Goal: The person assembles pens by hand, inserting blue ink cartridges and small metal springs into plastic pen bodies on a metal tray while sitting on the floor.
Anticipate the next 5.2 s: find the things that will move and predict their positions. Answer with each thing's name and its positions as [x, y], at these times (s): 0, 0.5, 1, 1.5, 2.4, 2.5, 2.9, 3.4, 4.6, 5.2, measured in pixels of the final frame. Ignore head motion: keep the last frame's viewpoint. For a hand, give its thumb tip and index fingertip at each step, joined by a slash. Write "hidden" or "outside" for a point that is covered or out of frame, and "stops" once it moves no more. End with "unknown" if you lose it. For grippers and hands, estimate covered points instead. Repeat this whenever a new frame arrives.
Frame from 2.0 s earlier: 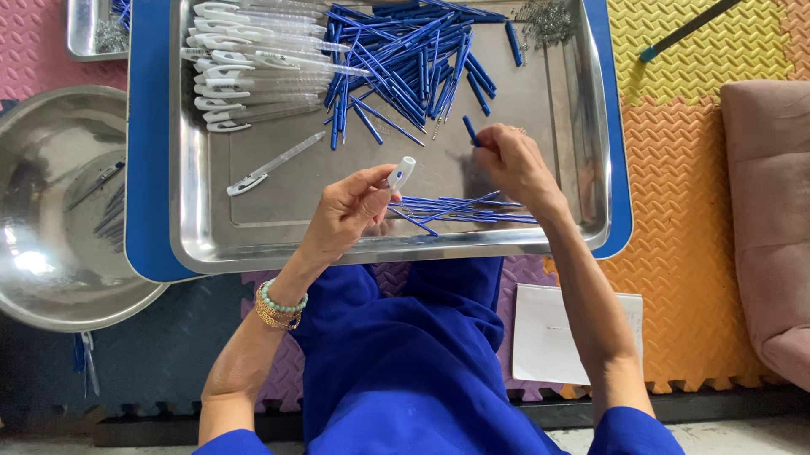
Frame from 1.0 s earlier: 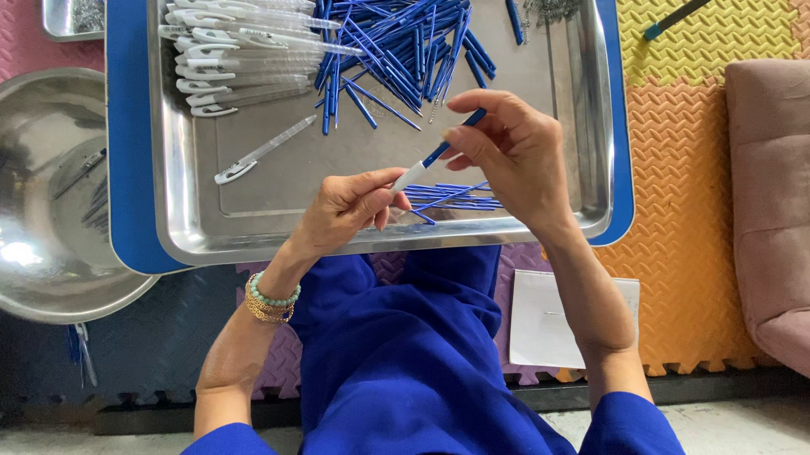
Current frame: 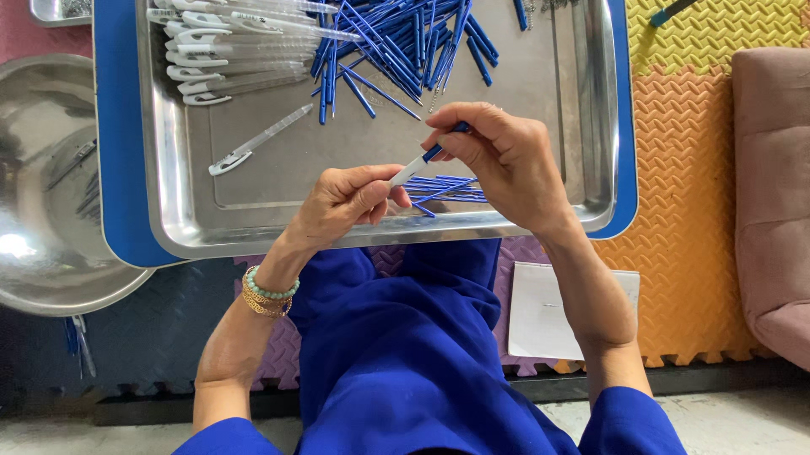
short blue pen plunger: [444, 143] [439, 141] [437, 141] [436, 144] [431, 141] [433, 143] [435, 143] [442, 146] [436, 144] [426, 145]
right hand: [446, 137]/[433, 120] [432, 138]/[437, 109] [438, 133]/[437, 116] [431, 136]/[434, 120] [435, 134]/[440, 121] [435, 136]/[434, 128] [437, 132]/[440, 123] [433, 145]/[445, 133] [437, 138]/[439, 118] [435, 174]/[409, 140]

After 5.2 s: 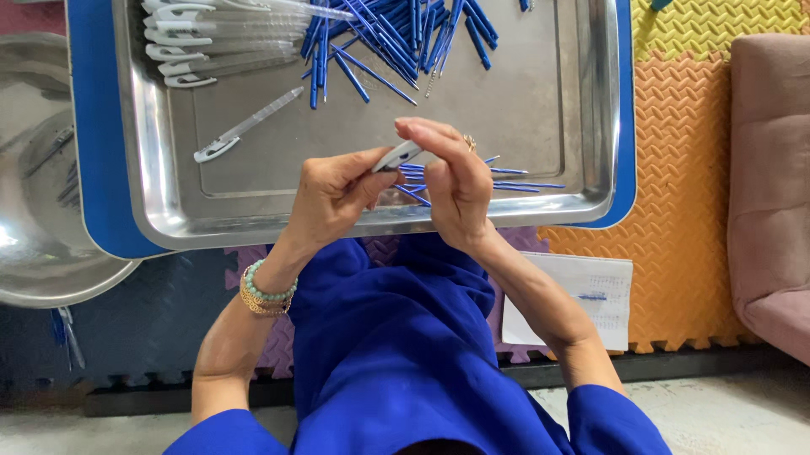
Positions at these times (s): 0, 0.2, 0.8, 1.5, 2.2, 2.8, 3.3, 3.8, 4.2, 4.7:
clear pen body with white clip: [387, 161] [385, 157] [391, 171] [389, 160] [390, 167] [391, 171] [394, 173] [393, 179] stops
short blue pen plunger: [425, 132] [421, 133] hidden hidden [437, 143] [437, 146] [450, 152] [442, 157] [441, 160] [441, 167]
left hand: [389, 175]/[398, 152] [389, 173]/[396, 149] [396, 183]/[404, 163] [393, 177]/[400, 153] [394, 184]/[402, 162] [396, 185]/[404, 163] [398, 187]/[406, 164] [394, 195]/[404, 176] [395, 196]/[406, 175] [399, 200]/[409, 181]
right hand: [435, 163]/[407, 127] [441, 151]/[420, 114] [426, 152]/[423, 145] [423, 158]/[414, 131] [459, 126]/[454, 123] [454, 137]/[442, 128] [478, 133]/[461, 133] [454, 151]/[443, 142] [456, 147]/[451, 145] [456, 155]/[441, 151]

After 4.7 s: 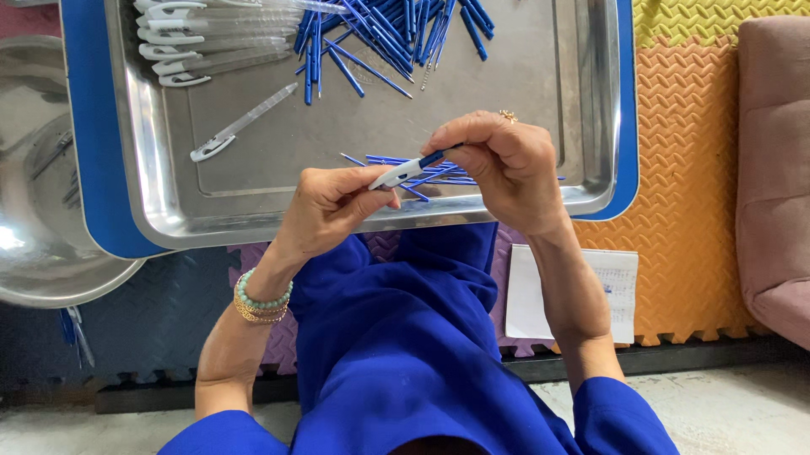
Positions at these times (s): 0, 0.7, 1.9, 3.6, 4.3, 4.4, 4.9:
thin blue ink cartridge: hidden hidden hidden hidden [534, 60] [534, 63] [505, 80]
left hand: [393, 194]/[403, 174] [395, 187]/[405, 167] [406, 186]/[413, 160] [28, 110]/[12, 79] [414, 91]/[416, 80] [413, 91]/[413, 87] [421, 109]/[435, 101]
right hand: [447, 146]/[432, 142] [427, 153]/[418, 144] [416, 165]/[423, 142] [486, 53]/[478, 54] [499, 85]/[505, 80] [497, 83]/[505, 71] [465, 92]/[469, 86]

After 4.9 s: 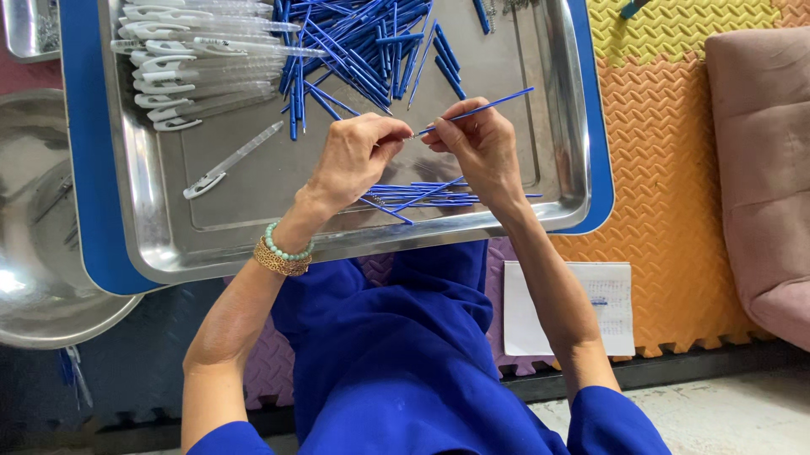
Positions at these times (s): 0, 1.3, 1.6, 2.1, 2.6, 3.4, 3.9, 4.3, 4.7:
clear pen body with white clip: [233, 159] [275, 150] [300, 140] [314, 149] [321, 146] [338, 140] [345, 146] [367, 175] [362, 177]
short blue pen plunger: [449, 78] [449, 78] [449, 78] [449, 78] [449, 78] [449, 78] [407, 141] [425, 132] [411, 145]
thin blue ink cartridge: [473, 111] [416, 185] [386, 201] [390, 199] [361, 112] hidden hidden hidden hidden
small metal spring: [413, 135] [367, 192] [332, 190] hidden hidden hidden hidden hidden hidden
left hand: [401, 140]/[413, 132] [276, 147]/[290, 134] [301, 131]/[311, 116] [335, 184]/[323, 133] [334, 161]/[335, 140] [348, 146]/[354, 134] [359, 157]/[362, 134] [372, 182]/[384, 155] [375, 186]/[380, 156]
right hand: [437, 123]/[442, 118] [397, 178]/[376, 176] [366, 196]/[344, 188] [369, 190]/[349, 176] [356, 179]/[346, 90] [433, 117]/[437, 102] [411, 164]/[411, 148] [437, 126]/[436, 105] [422, 139]/[423, 128]

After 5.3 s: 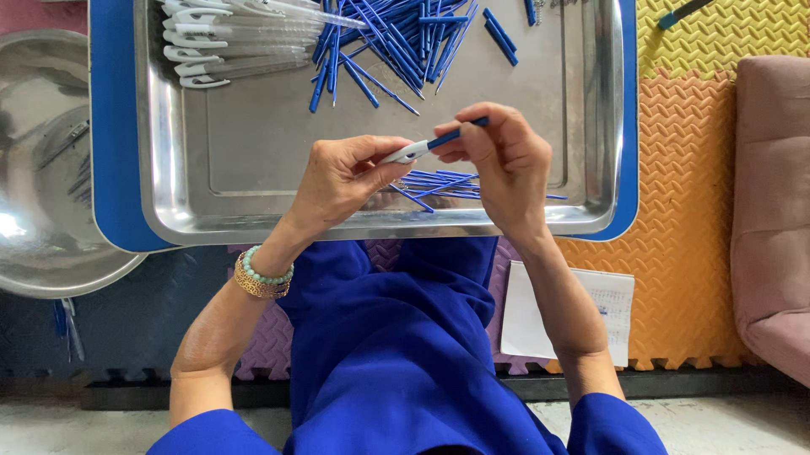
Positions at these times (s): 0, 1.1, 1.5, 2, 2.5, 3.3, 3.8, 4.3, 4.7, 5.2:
clear pen body with white clip: [396, 157] [358, 140] hidden hidden hidden hidden hidden hidden hidden hidden
thin blue ink cartridge: [457, 52] [457, 52] [457, 52] [457, 52] [457, 52] [457, 52] [523, 131] [517, 166] [489, 183] [474, 188]
small metal spring: hidden hidden hidden hidden [438, 149] [433, 158] [429, 167] [441, 179] [436, 191] [420, 198]
left hand: [413, 169]/[413, 143] [337, 157]/[349, 137] [44, 202]/[40, 189] [115, 196]/[113, 201] [311, 153]/[321, 139] [422, 146]/[425, 142] [428, 172]/[434, 157] [432, 189]/[438, 178] [429, 196]/[431, 177] [305, 34]/[305, 31]
right hand: [466, 127]/[459, 118] [448, 156]/[442, 118] [549, 63]/[547, 53] [559, 33]/[552, 29] [457, 108]/[448, 98] [464, 106]/[456, 101] [490, 139]/[472, 132] [470, 175]/[459, 174] [459, 184]/[439, 181] [451, 193]/[438, 188]

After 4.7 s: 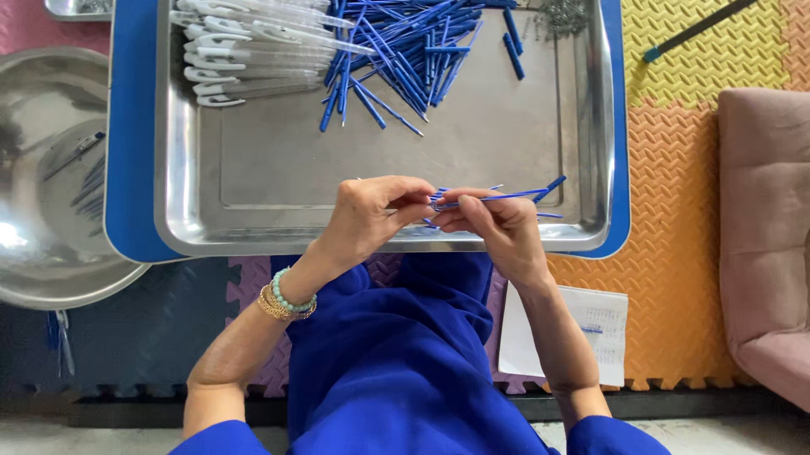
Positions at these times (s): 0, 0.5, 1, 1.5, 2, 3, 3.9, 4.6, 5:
thin blue ink cartridge: [490, 197] [477, 202] [476, 195] [497, 181] [513, 183] [522, 166] hidden hidden hidden
small metal spring: [439, 205] [425, 211] [427, 201] [438, 171] [441, 162] hidden hidden hidden hidden
clear pen body with white clip: hidden hidden [322, 61] [289, 37] [361, 133] [392, 178] [388, 185] [389, 170] [395, 192]
short blue pen plunger: [514, 56] [514, 56] [514, 56] [514, 56] [514, 56] [514, 56] [514, 56] [430, 177] [436, 198]
left hand: [433, 209]/[436, 191] [316, 58]/[316, 56] [328, 58]/[328, 47] outside/[205, 36] [286, 100]/[285, 92] [374, 175]/[375, 161] [399, 200]/[405, 179] [401, 194]/[399, 171] [409, 206]/[407, 201]
right hand: [462, 199]/[442, 196] [454, 207]/[441, 202] [456, 199]/[443, 193] [469, 175]/[456, 170] [482, 172]/[471, 164] [457, 174]/[455, 162] [536, 79]/[516, 57] [452, 186]/[436, 175] [421, 209]/[421, 189]

